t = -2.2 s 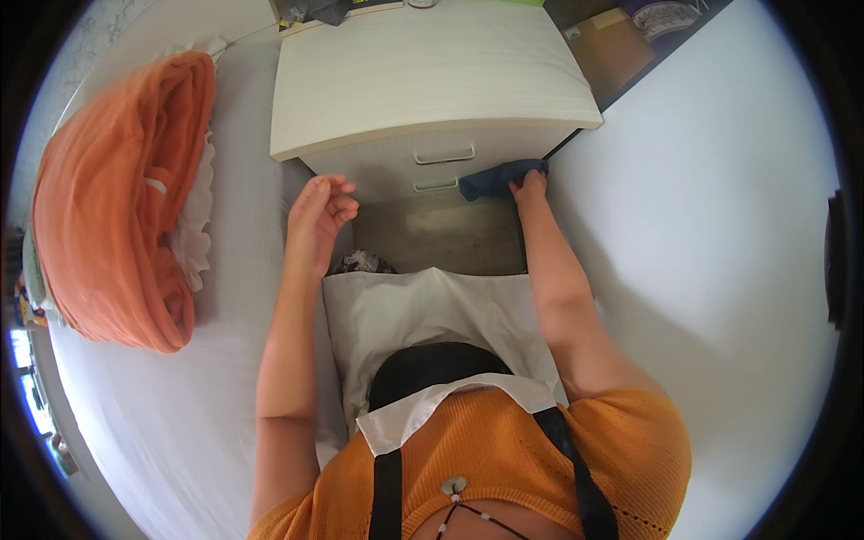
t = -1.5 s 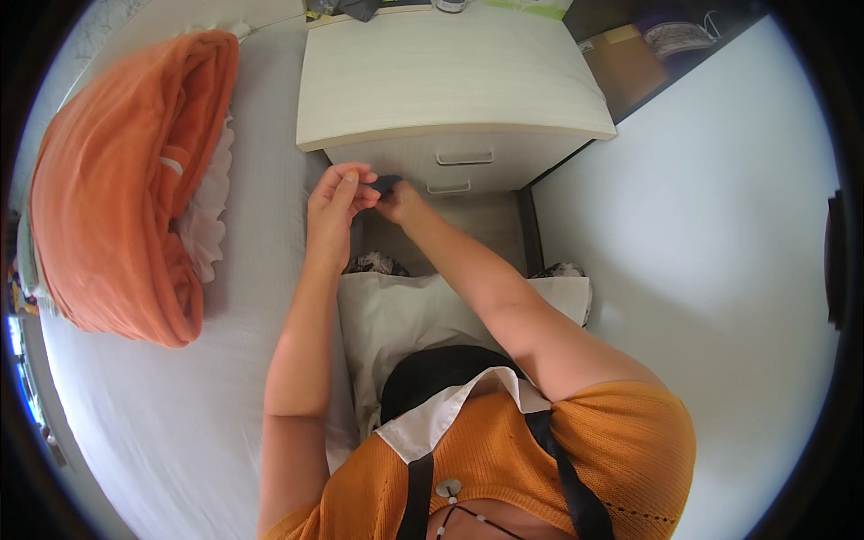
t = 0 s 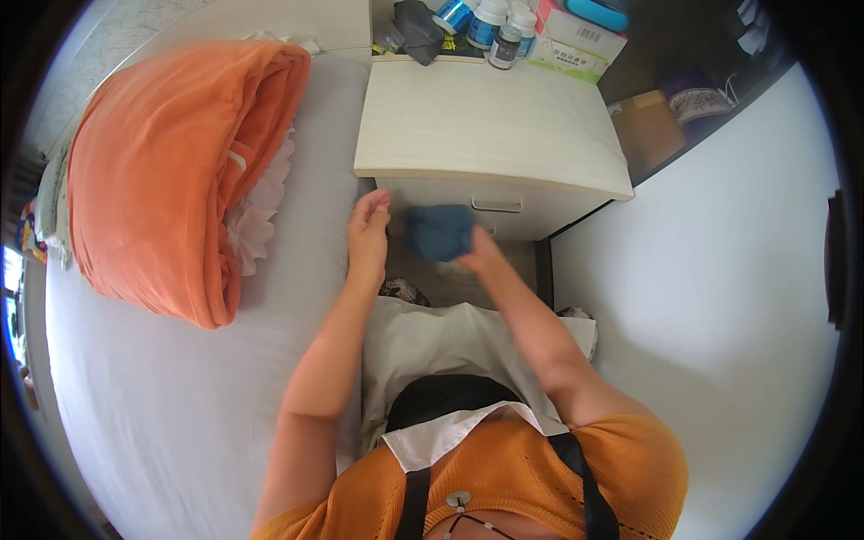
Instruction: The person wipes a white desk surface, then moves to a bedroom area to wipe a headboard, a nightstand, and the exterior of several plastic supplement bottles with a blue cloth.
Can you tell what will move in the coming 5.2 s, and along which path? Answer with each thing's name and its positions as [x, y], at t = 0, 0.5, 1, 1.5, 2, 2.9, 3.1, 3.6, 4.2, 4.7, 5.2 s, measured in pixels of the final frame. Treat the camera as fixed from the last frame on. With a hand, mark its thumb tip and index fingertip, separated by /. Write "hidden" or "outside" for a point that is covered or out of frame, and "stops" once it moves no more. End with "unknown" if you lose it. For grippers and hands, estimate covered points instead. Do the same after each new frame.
blue cloth: [440, 231] [500, 138] [452, 150] [557, 129] [557, 116] [557, 116] [557, 114] [504, 73] [480, 85] [472, 83] [497, 107]
small dark supplement bottle: [505, 46] [505, 46] [505, 46] [505, 46] [500, 47] [483, 108] [487, 107] [462, 116] [459, 122] [466, 114] [473, 105]
white charging cable: hidden hidden hidden [592, 86] [560, 51] [582, 99] [567, 94] stops
left hand: [382, 206]/[384, 190] [359, 193]/[363, 179] [339, 195]/[343, 185] [369, 175]/[380, 169] [511, 59]/[481, 39] [488, 131]/[478, 92] [488, 132]/[478, 94] [472, 139]/[461, 104] [475, 132]/[465, 105] [479, 139]/[464, 107] [468, 134]/[463, 91]
right hand: [454, 212]/[437, 211] [499, 167]/[503, 149] [471, 148]/[474, 133] [548, 78]/[550, 72] [541, 60]/[537, 66] [577, 119]/[591, 121] [568, 140]/[581, 141] [512, 100]/[502, 89] [478, 95]/[478, 76] [476, 80]/[481, 93] [494, 119]/[500, 93]

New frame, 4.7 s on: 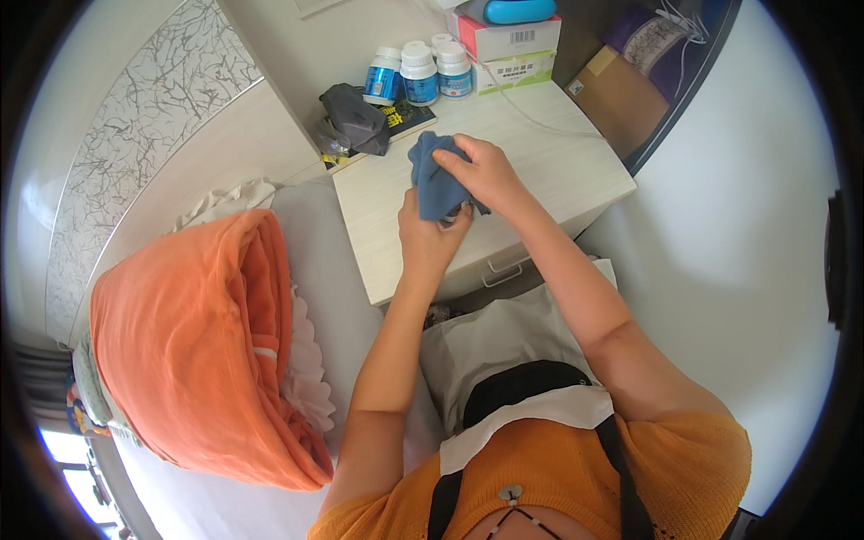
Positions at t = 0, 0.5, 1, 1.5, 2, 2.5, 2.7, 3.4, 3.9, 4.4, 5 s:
blue cloth: [437, 175] [474, 192] [471, 183] [480, 195] [472, 208] [469, 206] [468, 204] [477, 210] [396, 178] [494, 130] [557, 151]
small dark supplement bottle: [444, 192] [446, 180] [449, 200] [460, 209] [438, 207] [437, 207] [438, 211] [421, 190] [301, 210] [312, 208] [344, 192]
left hand: [468, 211]/[439, 184] [456, 209]/[430, 170] [454, 217]/[441, 164] [459, 219]/[465, 177] [444, 217]/[435, 177] [449, 217]/[432, 181] [439, 216]/[426, 183] [417, 199]/[396, 176] [310, 211]/[281, 196] [318, 206]/[292, 195] [355, 191]/[324, 182]
right hand: [438, 156]/[448, 162] [473, 187]/[465, 153] [481, 194]/[467, 166] [489, 207]/[478, 171] [480, 224]/[469, 188] [478, 219]/[470, 185] [479, 215]/[472, 187] [491, 208]/[483, 181] [385, 226]/[373, 190] [474, 146]/[472, 129] [548, 164]/[544, 149]

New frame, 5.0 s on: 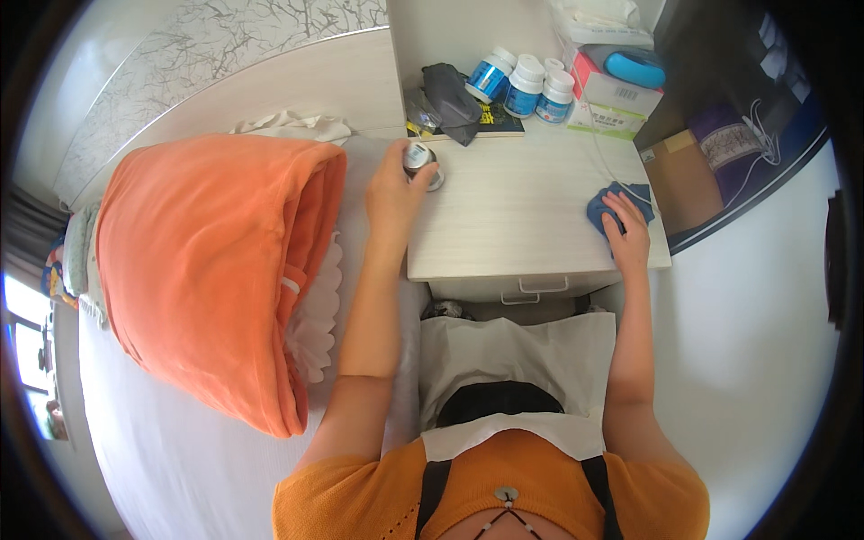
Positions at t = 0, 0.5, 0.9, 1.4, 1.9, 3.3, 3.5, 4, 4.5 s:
small dark supplement bottle: [423, 165] [411, 154] [404, 144] [453, 191] [453, 199] [453, 199] [453, 199] [453, 199] [453, 187]
orange-covered frilled pillow: [216, 270] [216, 270] [216, 270] [216, 270] [216, 270] [155, 243] stops
left hand: [433, 168]/[407, 148] [422, 158]/[398, 136] [416, 151]/[394, 129] [467, 199]/[440, 163] [230, 390]/[211, 378] [154, 302]/[142, 307] [145, 325]/[134, 329] [459, 220]/[434, 167] [465, 204]/[439, 170]
right hand: [605, 216]/[607, 202] [605, 215]/[606, 201] [605, 214]/[606, 201] [614, 208]/[615, 193] [374, 251]/[368, 212] [203, 221]/[212, 211] [291, 264]/[279, 249] [539, 222]/[529, 213] [515, 205]/[506, 199]

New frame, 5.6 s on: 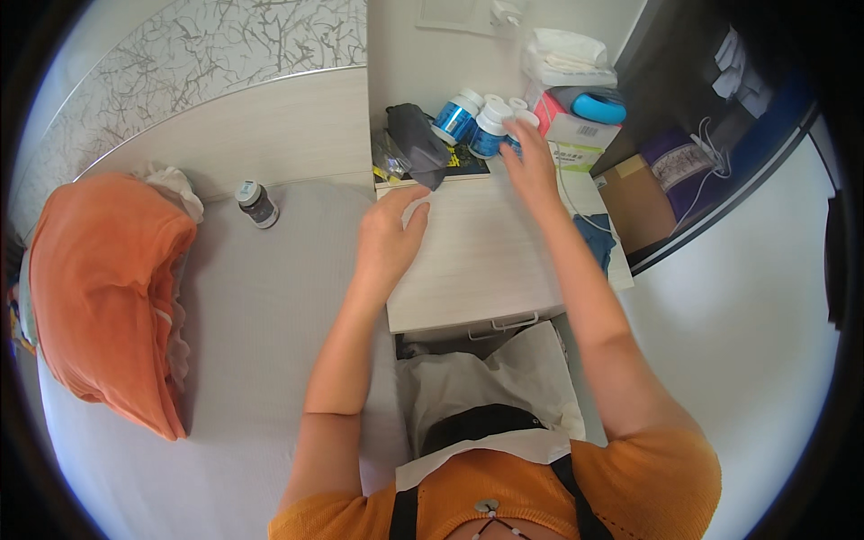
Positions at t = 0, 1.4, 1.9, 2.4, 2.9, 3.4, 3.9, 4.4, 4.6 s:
blue cloth: [595, 239] [539, 248] [469, 233] [492, 229] [486, 257] [474, 275] [462, 281] [458, 283] [453, 281]
white bottle with blue label: [489, 130] [453, 228] [457, 225] [461, 222] [450, 233] [442, 227] stops
left hand: [418, 205]/[417, 189] [471, 255]/[457, 208] [466, 253]/[464, 206] [463, 254]/[454, 204] [446, 241]/[462, 198] [449, 237]/[446, 197] [449, 237]/[440, 198] [449, 248]/[445, 198] [443, 245]/[443, 193]
right hand: [503, 148]/[506, 124] [541, 237]/[539, 225] [460, 224]/[465, 205] [487, 196]/[486, 185] [496, 242]/[497, 209] [479, 252]/[478, 221] [472, 259]/[472, 229] [468, 261]/[472, 230] [464, 265]/[471, 231]

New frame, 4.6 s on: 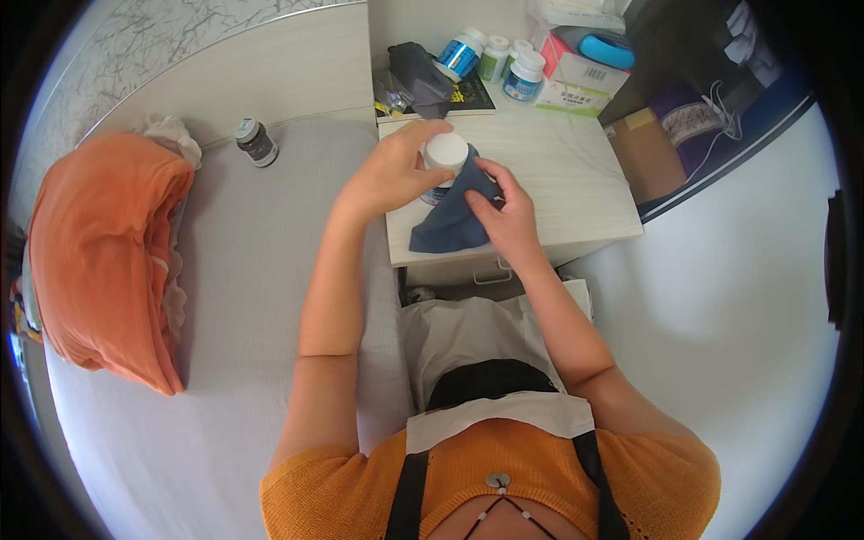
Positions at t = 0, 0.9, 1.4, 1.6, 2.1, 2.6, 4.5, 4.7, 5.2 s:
blue cloth: [458, 212] [456, 211] [450, 209] [451, 206] [474, 176] [470, 176] [531, 148] [529, 147] [518, 151]
white bottle with blue label: [443, 166] [435, 166] [401, 145] [325, 119] [299, 113] [283, 114] [287, 121] stops
white bottle with light blue label: [524, 76] [524, 76] [524, 76] [524, 76] [524, 76] [524, 76] [523, 76] [506, 92] [427, 172]
left hand: [447, 173]/[446, 121] [451, 171]/[433, 130] [411, 142]/[384, 109] [341, 118]/[308, 98] [317, 129]/[290, 93] [304, 137]/[276, 97] [529, 77]/[510, 51] [504, 99]/[488, 70] [429, 180]/[402, 134]
right hand: [469, 196]/[476, 162] [467, 196]/[468, 169] [462, 196]/[460, 173] [460, 192]/[458, 170] [490, 159]/[491, 138] [488, 161]/[489, 139] [549, 137]/[556, 123] [551, 135]/[556, 120] [534, 135]/[535, 121]

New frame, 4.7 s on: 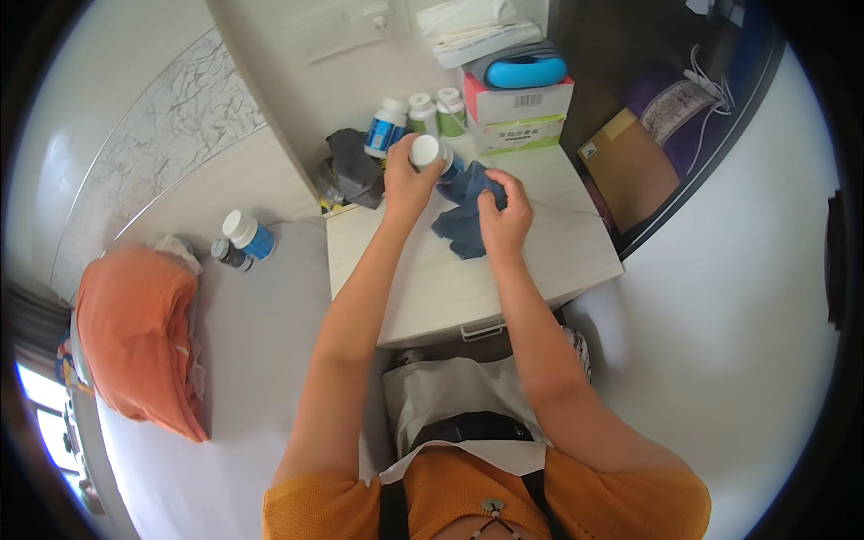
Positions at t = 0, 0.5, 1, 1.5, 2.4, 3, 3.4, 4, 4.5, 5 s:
blue cloth: [467, 211] [459, 217] [388, 241] [367, 279] [392, 296] [379, 301] [386, 301] [382, 307] [385, 306] [389, 305]
white bottle with light blue label: [433, 158] [346, 272] [355, 265] [348, 268] [345, 277] [344, 277] [342, 278] [338, 282] [338, 279] [338, 287]
left hand: [438, 163]/[416, 137] [359, 273]/[332, 234] [367, 283]/[353, 242] [368, 281]/[353, 247] [347, 278]/[348, 248] [346, 276]/[344, 254] [351, 282]/[341, 249] [357, 287]/[340, 241] [353, 282]/[336, 240] [365, 285]/[337, 250]
right hand: [490, 190]/[492, 172] [471, 195]/[469, 180] [392, 216]/[377, 205] [348, 240]/[343, 229] [410, 278]/[394, 253] [391, 286]/[390, 259] [399, 283]/[397, 258] [393, 289]/[389, 269] [396, 288]/[392, 269] [400, 288]/[397, 268]

